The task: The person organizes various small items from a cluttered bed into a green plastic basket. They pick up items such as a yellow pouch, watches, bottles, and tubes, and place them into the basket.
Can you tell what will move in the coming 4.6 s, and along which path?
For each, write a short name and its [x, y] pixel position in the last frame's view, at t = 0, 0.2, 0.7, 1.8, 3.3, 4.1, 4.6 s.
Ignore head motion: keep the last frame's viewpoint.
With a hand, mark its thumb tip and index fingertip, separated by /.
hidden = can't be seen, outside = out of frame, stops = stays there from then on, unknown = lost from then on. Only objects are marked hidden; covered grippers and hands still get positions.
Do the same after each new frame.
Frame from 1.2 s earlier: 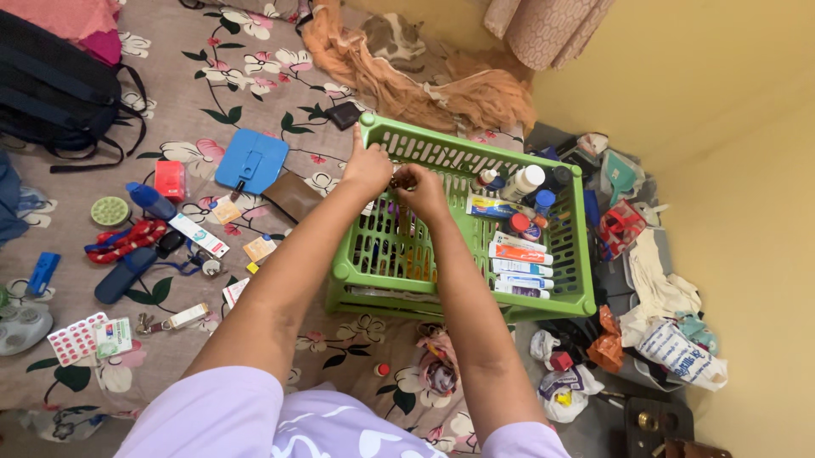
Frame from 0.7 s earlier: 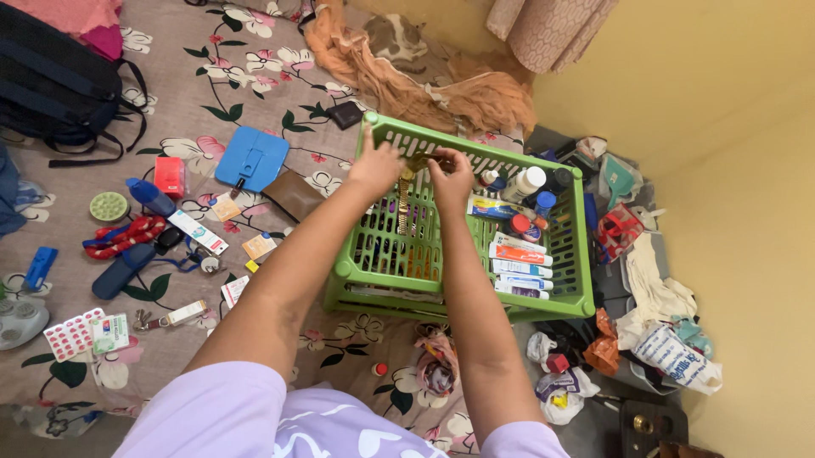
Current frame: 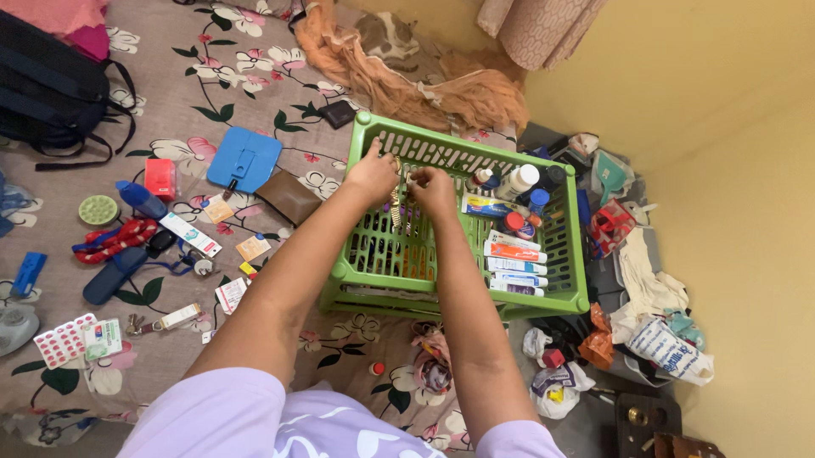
dark blue glasses case: [115, 275] [115, 275] [115, 275] [115, 275] [115, 275] [22, 304] outside
left hand: [385, 199]/[388, 180] [382, 195]/[392, 181] [384, 191]/[396, 178] [379, 194]/[384, 182] [145, 422]/[146, 423] unknown
right hand: [409, 187]/[413, 178] [409, 192]/[411, 174] [405, 190]/[411, 168] [410, 180]/[410, 168] [201, 384]/[197, 378] [142, 328]/[140, 305] [184, 305]/[188, 307]

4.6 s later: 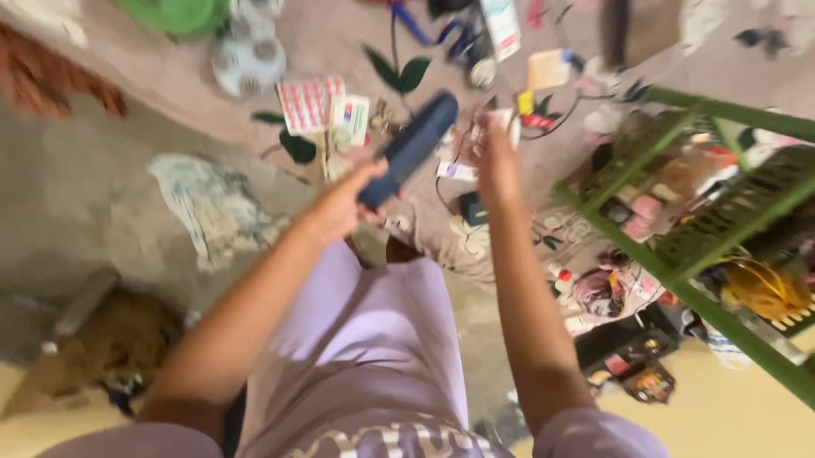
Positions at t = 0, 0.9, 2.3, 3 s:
dark blue glasses case: [409, 150] outside outside outside
left hand: [381, 164]/[399, 172] outside outside outside
right hand: [497, 122]/[484, 111] outside outside outside

